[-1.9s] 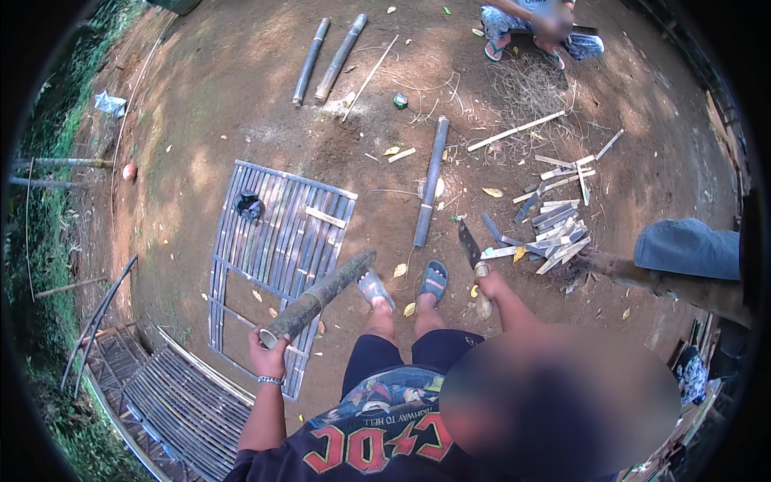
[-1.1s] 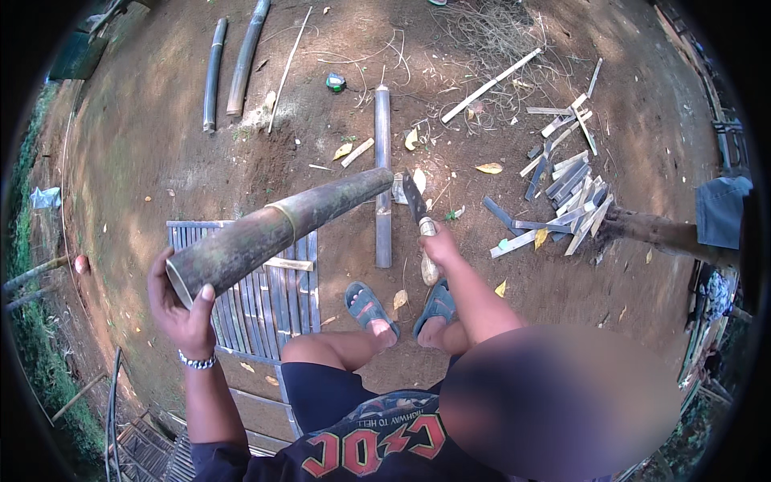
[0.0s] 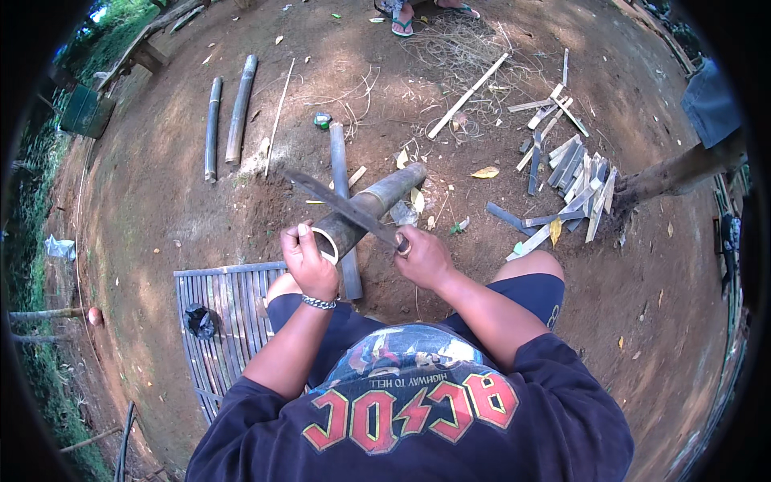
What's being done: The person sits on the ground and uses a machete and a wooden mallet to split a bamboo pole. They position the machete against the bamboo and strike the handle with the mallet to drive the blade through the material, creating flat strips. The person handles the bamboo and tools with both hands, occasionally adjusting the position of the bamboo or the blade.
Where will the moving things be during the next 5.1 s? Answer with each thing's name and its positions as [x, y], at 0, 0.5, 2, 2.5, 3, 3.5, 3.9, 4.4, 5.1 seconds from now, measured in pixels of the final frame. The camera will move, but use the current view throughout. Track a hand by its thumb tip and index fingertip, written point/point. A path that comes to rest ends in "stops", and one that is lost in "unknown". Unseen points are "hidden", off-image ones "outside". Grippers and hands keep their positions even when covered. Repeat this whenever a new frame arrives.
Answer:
thick bamboo tube: [369, 207] [374, 219] [389, 208] [397, 218] [404, 218] [407, 223] [395, 211] [395, 221] [400, 225]
machete with wooden handle: [359, 217] [370, 235] [390, 214] [392, 228] [404, 218] [418, 214] [408, 190] [407, 212] [411, 215]
left hand: [299, 228]/[310, 227] [311, 249]/[321, 247] [311, 223]/[318, 221] [335, 244]/[339, 238] [348, 243]/[353, 234] [370, 258]/[361, 242] [368, 237]/[325, 214] [367, 252]/[329, 231] [372, 266]/[346, 239]
right hand: [401, 253]/[403, 237] [416, 262]/[415, 244] [416, 253]/[422, 239] [429, 262]/[430, 241] [436, 256]/[438, 240] [446, 255]/[448, 239] [432, 244]/[440, 229] [432, 257]/[436, 242] [441, 257]/[445, 243]

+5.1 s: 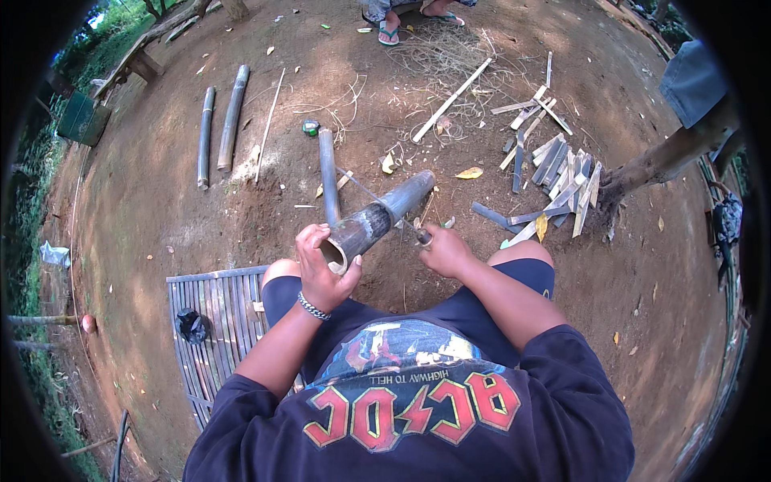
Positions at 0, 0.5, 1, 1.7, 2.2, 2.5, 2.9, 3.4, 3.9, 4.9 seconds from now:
thick bamboo tube: [378, 218] [371, 216] [376, 217] [380, 219] [380, 220] [380, 217] [374, 220] [383, 228] stops
machete with wooden handle: [392, 212] [408, 199] [388, 209] [394, 207] [391, 217] [412, 198] [372, 227] [384, 231] [385, 235] [393, 230]
left hand: [353, 259]/[326, 231] [354, 250]/[305, 213] [356, 250]/[311, 225] [358, 258]/[322, 227] [358, 264]/[331, 226] [356, 263]/[320, 212] [353, 250]/[308, 227] [363, 270]/[324, 239] [362, 275]/[329, 243] [361, 277]/[339, 240]
right hand: [423, 252]/[427, 239] [425, 242]/[431, 229] [418, 247]/[421, 234] [423, 247]/[427, 234] [425, 248]/[427, 234] [431, 239]/[435, 229] [414, 250]/[417, 237] [426, 258]/[428, 245] stops

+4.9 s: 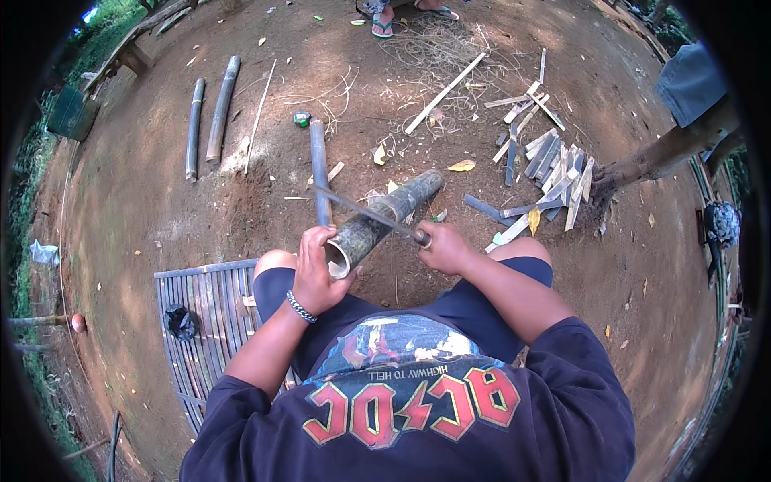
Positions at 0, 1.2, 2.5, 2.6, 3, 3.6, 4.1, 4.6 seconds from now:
thick bamboo tube: [383, 219] [379, 215] [387, 223] [390, 220] [392, 220] [351, 136] [364, 141] [375, 143]
machete with wooden handle: [385, 221] [401, 201] [393, 219] [402, 206] [402, 203] [467, 157] [398, 146] [393, 155]
left hand: [354, 268]/[331, 229] [353, 258]/[317, 221] [355, 269]/[342, 231] [355, 270]/[345, 233] [354, 258]/[352, 220] [361, 155]/[334, 93] [382, 166]/[348, 116] [386, 171]/[359, 117]
right hand: [424, 247]/[426, 235] [422, 240]/[425, 229] [432, 246]/[436, 232] [434, 242]/[437, 227] [433, 237]/[436, 225] [458, 208]/[460, 191] [414, 237]/[424, 199] [408, 242]/[420, 202]

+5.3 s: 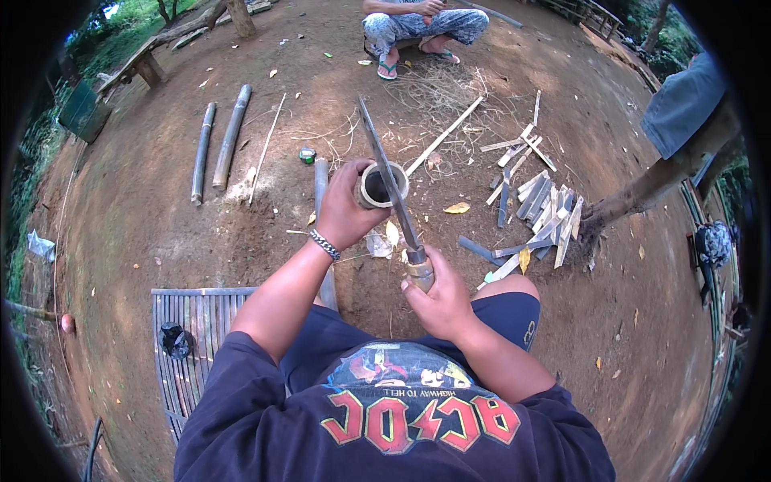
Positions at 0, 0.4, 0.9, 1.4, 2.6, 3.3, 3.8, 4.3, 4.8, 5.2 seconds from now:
thick bamboo tube: [382, 189] [385, 189] [383, 184] [380, 185] [384, 175] [376, 174] [385, 166] [389, 163] [397, 165] [404, 166]
machete with wooden handle: [396, 200] [395, 198] [392, 193] [391, 201] [397, 187] [409, 188] [413, 170] [416, 171] [428, 172] [443, 172]
left hand: [390, 209]/[371, 165] [396, 209]/[372, 167] [393, 204]/[369, 164] [392, 207]/[364, 162] [355, 163]/[343, 107] [487, 138]/[496, 84] [496, 112]/[511, 57] [462, 84]/[468, 50] [424, 104]/[427, 97] [441, 106]/[440, 91]
right hand: [405, 284]/[417, 250] [402, 282]/[414, 249] [395, 277]/[410, 243] [393, 278]/[409, 242] [399, 262]/[413, 229] [405, 239]/[417, 214] [409, 233]/[418, 210] [417, 226]/[424, 207] [434, 230]/[447, 205] [449, 232]/[458, 208]

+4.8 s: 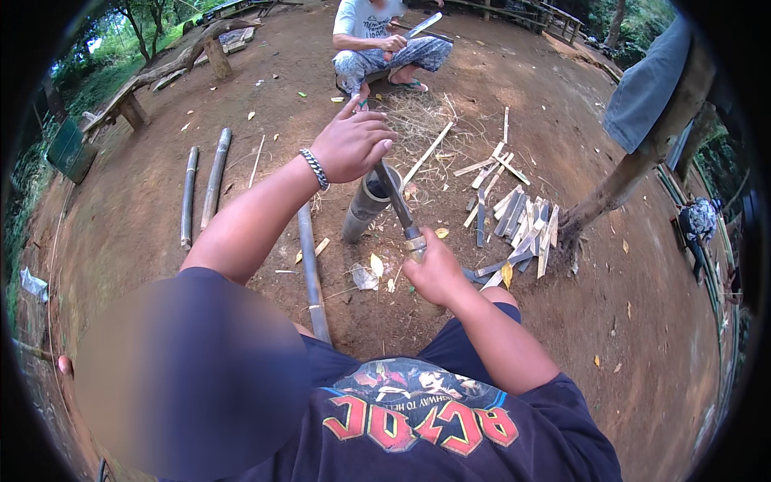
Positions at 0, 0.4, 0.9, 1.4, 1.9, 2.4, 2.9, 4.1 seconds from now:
thick bamboo tube: [370, 202] [377, 203] [368, 203] [363, 206] [371, 136] [357, 194] [358, 205] hidden
machete with wooden handle: [399, 206] [413, 205] [406, 203] [389, 207] [484, 152] [363, 184] [344, 210] [621, 182]
left hand: [389, 143]/[392, 135] [404, 143]/[403, 128] [448, 151]/[452, 99] [423, 143]/[426, 99] [184, 167]/[189, 138] [330, 263]/[327, 235] [363, 317]/[340, 261] [388, 311]/[382, 292]
right hand: [409, 260]/[420, 235] [423, 260]/[430, 236] [415, 252]/[417, 235] [392, 262]/[400, 226] [458, 249]/[465, 198] [370, 247]/[380, 218] [347, 272]/[361, 237] [561, 260]/[578, 192]

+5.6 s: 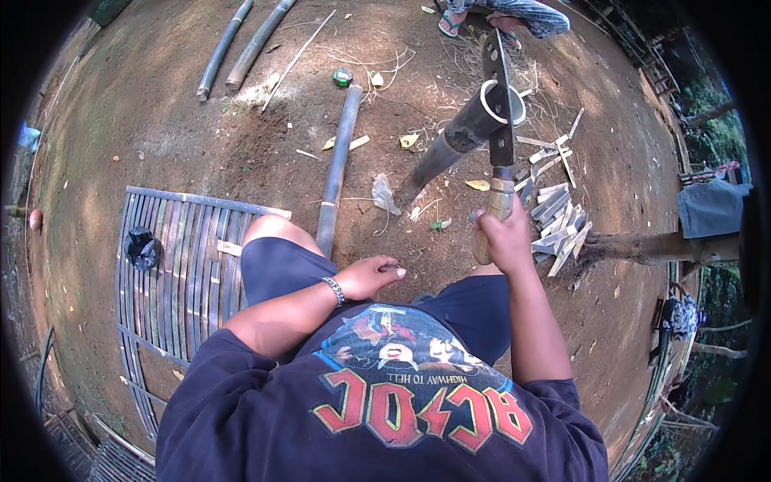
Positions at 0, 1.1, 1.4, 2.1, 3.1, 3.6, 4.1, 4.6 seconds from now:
thick bamboo tube: [464, 133] [481, 179] [479, 167] [459, 152] [454, 130] [394, 105] [409, 94] [443, 99]
machete with wooden handle: [501, 147] [517, 203] [523, 190] [480, 162] [458, 135] [376, 77] [390, 81] [422, 63]
short flat wooden stick (mallet): [233, 249] [233, 249] [233, 249] [233, 249] [233, 249] [278, 240] [340, 229] [428, 215]
left hand: [402, 275]/[394, 266] [471, 298]/[469, 262] [472, 295]/[474, 243] [444, 231]/[433, 204] [422, 206]/[415, 179] [352, 137]/[346, 110] [362, 138]/[354, 109] [376, 118]/[371, 98]
right hand: [483, 215]/[488, 203] [485, 258]/[494, 252] [483, 228]/[490, 222] [517, 183]/[544, 158] [535, 56]/[548, 23] [307, 269]/[296, 253] [265, 279]/[259, 268] [432, 255]/[431, 247]

